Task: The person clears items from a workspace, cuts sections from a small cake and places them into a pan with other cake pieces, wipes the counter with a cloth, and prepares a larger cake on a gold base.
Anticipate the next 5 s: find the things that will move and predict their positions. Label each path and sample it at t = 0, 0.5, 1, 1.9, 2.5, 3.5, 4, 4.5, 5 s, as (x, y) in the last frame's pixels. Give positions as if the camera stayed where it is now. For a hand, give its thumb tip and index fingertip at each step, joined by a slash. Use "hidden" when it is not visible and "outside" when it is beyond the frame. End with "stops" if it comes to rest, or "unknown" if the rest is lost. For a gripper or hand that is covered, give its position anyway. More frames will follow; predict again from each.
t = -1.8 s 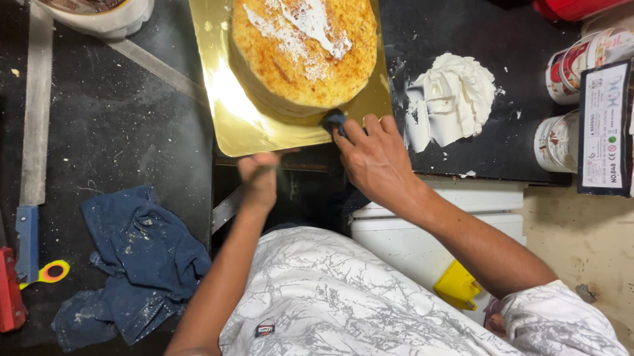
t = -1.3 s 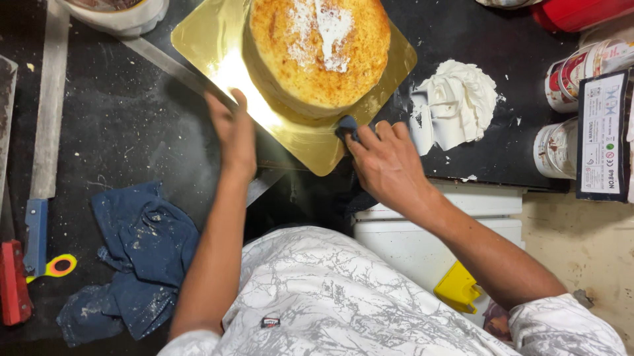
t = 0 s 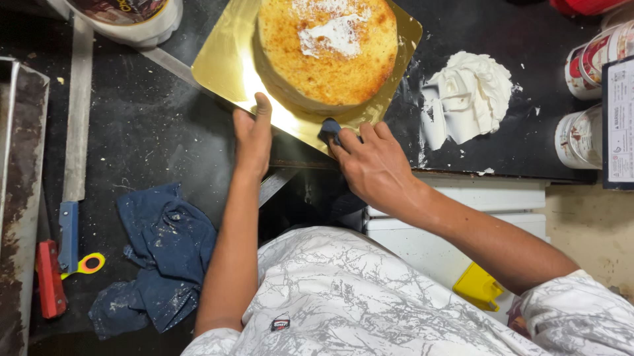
large round sponge cake on gold board: (319, 54) (314, 52) (315, 45) (308, 48) (309, 32) (309, 32) outside outside (267, 36)
dark blue cloth with dotted stripes: (331, 132) (340, 131) (318, 128) (319, 127) (341, 141) (106, 226) stops
left hand: (259, 97)/(264, 94) (212, 38)/(232, 48) (256, 110)/(260, 104) (234, 71)/(217, 63) (173, 56)/(180, 54) (143, 138)/(135, 107) outside outside/(186, 24) (95, 105)/(79, 85)
right hand: (345, 157)/(334, 141) (362, 156)/(346, 137) (335, 154)/(321, 132) (336, 155)/(321, 137) (364, 179)/(353, 152) (467, 37)/(444, 8) outside outside (359, 33)/(337, 59)

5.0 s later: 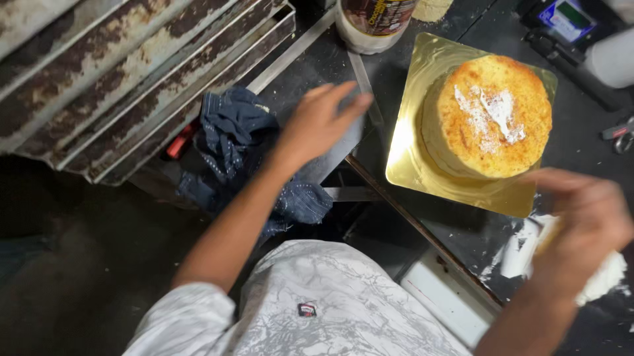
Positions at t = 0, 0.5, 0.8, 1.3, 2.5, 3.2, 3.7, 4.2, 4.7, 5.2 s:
large round sponge cake on gold board: (485, 123) (485, 123) (485, 123) (485, 123) (485, 123) (519, 140) (519, 138) (522, 159) (523, 149) (566, 157)
dark blue cloth with dotted stripes: (248, 153) (248, 153) (248, 153) (257, 168) (281, 132) (281, 117) stops
long palette knife with purple handle: (367, 94) (367, 94) (354, 128) (270, 157) (184, 179) outside (601, 182) (618, 198) (614, 198) (576, 265)
left hand: (367, 102)/(352, 83) (232, 203)/(238, 189) (266, 235)/(276, 210) (243, 233)/(254, 213) (185, 232)/(177, 239) (489, 58)/(468, 79) (485, 59)/(467, 85) (490, 66)/(479, 97) (498, 71)/(482, 94) (604, 50)/(540, 70)
right hand: (584, 187)/(541, 189) (375, 140)/(386, 102) (341, 171)/(348, 161) (298, 220)/(307, 203) (235, 135)/(258, 95) outside (610, 169)/(596, 164) (597, 185)/(588, 179) (616, 189)/(606, 183) (584, 252)/(565, 250)

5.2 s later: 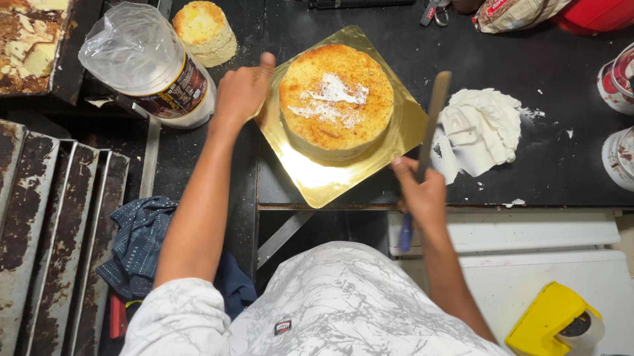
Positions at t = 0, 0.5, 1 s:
long palette knife with purple handle: (425, 158) (436, 129) (557, 142)
left hand: (264, 46)/(263, 75) (264, 95)/(266, 139) (260, 89)/(279, 95)
right hand: (400, 162)/(396, 166) (410, 135)/(407, 153) (552, 167)/(559, 158)

